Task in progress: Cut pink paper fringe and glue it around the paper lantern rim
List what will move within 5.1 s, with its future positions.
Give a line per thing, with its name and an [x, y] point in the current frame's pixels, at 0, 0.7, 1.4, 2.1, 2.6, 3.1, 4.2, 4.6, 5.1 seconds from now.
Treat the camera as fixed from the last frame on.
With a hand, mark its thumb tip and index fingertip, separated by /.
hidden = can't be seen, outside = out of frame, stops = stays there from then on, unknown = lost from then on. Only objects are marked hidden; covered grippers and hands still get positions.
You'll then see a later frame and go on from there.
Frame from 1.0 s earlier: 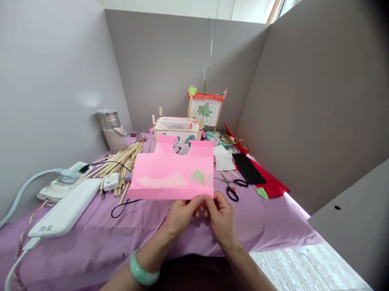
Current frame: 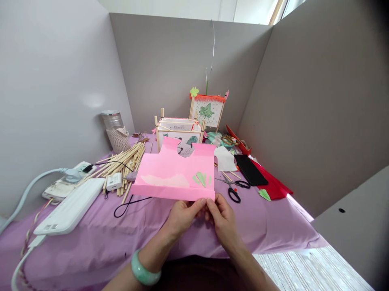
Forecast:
pink paper sheet with cutouts: [176, 172] [215, 181] [201, 176] [194, 178] [203, 194] [200, 184] [192, 185] stops
black-handled scissors: [233, 188] [233, 188] [233, 188] [235, 188] [257, 211] hidden [257, 209] [238, 209] [235, 207]
left hand: [207, 199]/[203, 214] [194, 190]/[194, 203] [194, 191]/[195, 199] [189, 190]/[188, 194] [197, 210]/[203, 194] [218, 207]/[220, 199] [213, 202]/[212, 203] [213, 204]/[214, 198] [216, 200]/[215, 186]
right hand: [208, 199]/[207, 206] [247, 208]/[251, 222] [234, 204]/[235, 212] [233, 193]/[235, 191] [264, 228]/[266, 228] unknown

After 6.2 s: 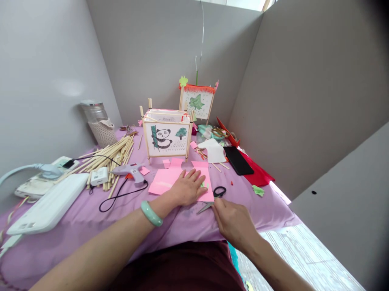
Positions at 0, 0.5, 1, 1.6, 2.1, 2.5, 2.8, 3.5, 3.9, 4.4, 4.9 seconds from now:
pink paper sheet with cutouts: [182, 180] [187, 181] [195, 181] stops
black-handled scissors: [214, 199] [221, 190] [225, 196] [221, 201] [218, 203] [224, 200] [219, 200] [223, 198] [219, 199] [223, 198] [223, 197]
left hand: [207, 189]/[205, 176] [214, 185]/[206, 173] [213, 189]/[212, 176] [214, 190]/[213, 177] [213, 189]/[213, 178] [213, 188]/[213, 178] [213, 189]/[212, 178] [215, 191]/[213, 178] [214, 191]/[213, 178] [214, 190]/[212, 178] [213, 188]/[213, 178]
right hand: [217, 207]/[218, 212] [221, 198]/[225, 203] [228, 199]/[231, 205] [225, 204]/[228, 211] [224, 206]/[227, 213] [229, 202]/[232, 207] [223, 202]/[227, 207] [229, 196]/[227, 197] [225, 197]/[219, 198] [233, 196]/[229, 198] [229, 197]/[226, 195]

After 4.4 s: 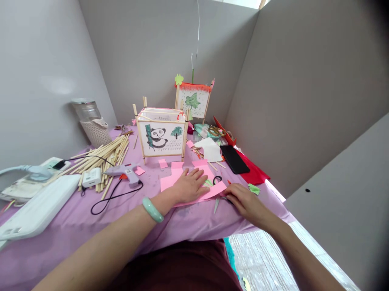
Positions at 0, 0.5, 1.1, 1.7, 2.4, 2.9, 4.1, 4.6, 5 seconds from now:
black-handled scissors: [219, 197] [219, 196] [218, 199] [224, 215] [227, 217] [243, 204] [235, 196] [233, 200] [236, 196]
left hand: [209, 189]/[208, 177] [208, 187]/[209, 177] [177, 207]/[186, 196] [171, 188]/[177, 175] [171, 181]/[171, 172] stops
right hand: [229, 195]/[225, 197] [225, 196]/[222, 194] [221, 199]/[218, 188] [231, 215]/[222, 196] [239, 223]/[223, 203] [254, 211]/[240, 199] [244, 200]/[233, 188] [242, 205]/[230, 192] [245, 199]/[233, 186]

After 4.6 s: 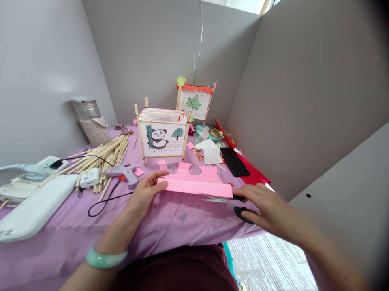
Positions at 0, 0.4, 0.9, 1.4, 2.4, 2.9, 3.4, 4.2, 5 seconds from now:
right hand: [244, 209]/[231, 196] [247, 203]/[235, 190] [245, 202]/[231, 189] [245, 201]/[232, 192] [240, 203]/[231, 185] [241, 203]/[228, 177] [241, 202]/[228, 182] [238, 204]/[230, 190] [237, 210]/[232, 203]

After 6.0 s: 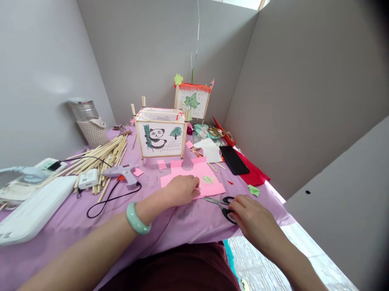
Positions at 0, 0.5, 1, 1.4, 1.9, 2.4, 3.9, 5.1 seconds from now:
black-handled scissors: [222, 205] [224, 200] [219, 197] [217, 197] [217, 196] [215, 195] [215, 195] [212, 199]
left hand: [198, 191]/[197, 189] [200, 192]/[202, 183] [200, 191]/[202, 183] [199, 191]/[202, 183] [200, 191]/[203, 183] [201, 193]/[203, 182] [206, 193]/[203, 196] [199, 188]/[204, 187]
right hand: [234, 210]/[234, 216] [234, 204]/[233, 208] [227, 203]/[227, 206] [220, 204]/[219, 204] [218, 201]/[220, 203] [215, 198]/[217, 202] [218, 199]/[219, 205] [214, 202]/[219, 209]

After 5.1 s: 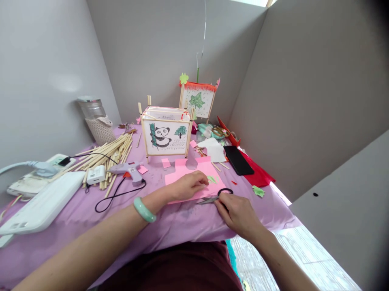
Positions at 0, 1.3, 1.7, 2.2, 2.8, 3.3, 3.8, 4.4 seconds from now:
black-handled scissors: [216, 197] [212, 197] [211, 198] [207, 199] [203, 200] [204, 202] [199, 202] [196, 202]
left hand: [204, 186]/[208, 186] [198, 193]/[206, 186] [198, 192]/[206, 186] [198, 192]/[205, 186] [198, 192]/[205, 186] [191, 192]/[196, 182] stops
right hand: [219, 201]/[223, 208] [215, 200]/[218, 207] [214, 202]/[218, 209] [210, 204]/[214, 211] [205, 205]/[208, 212] [206, 207]/[211, 215] [201, 208]/[206, 216] [197, 208]/[201, 216]

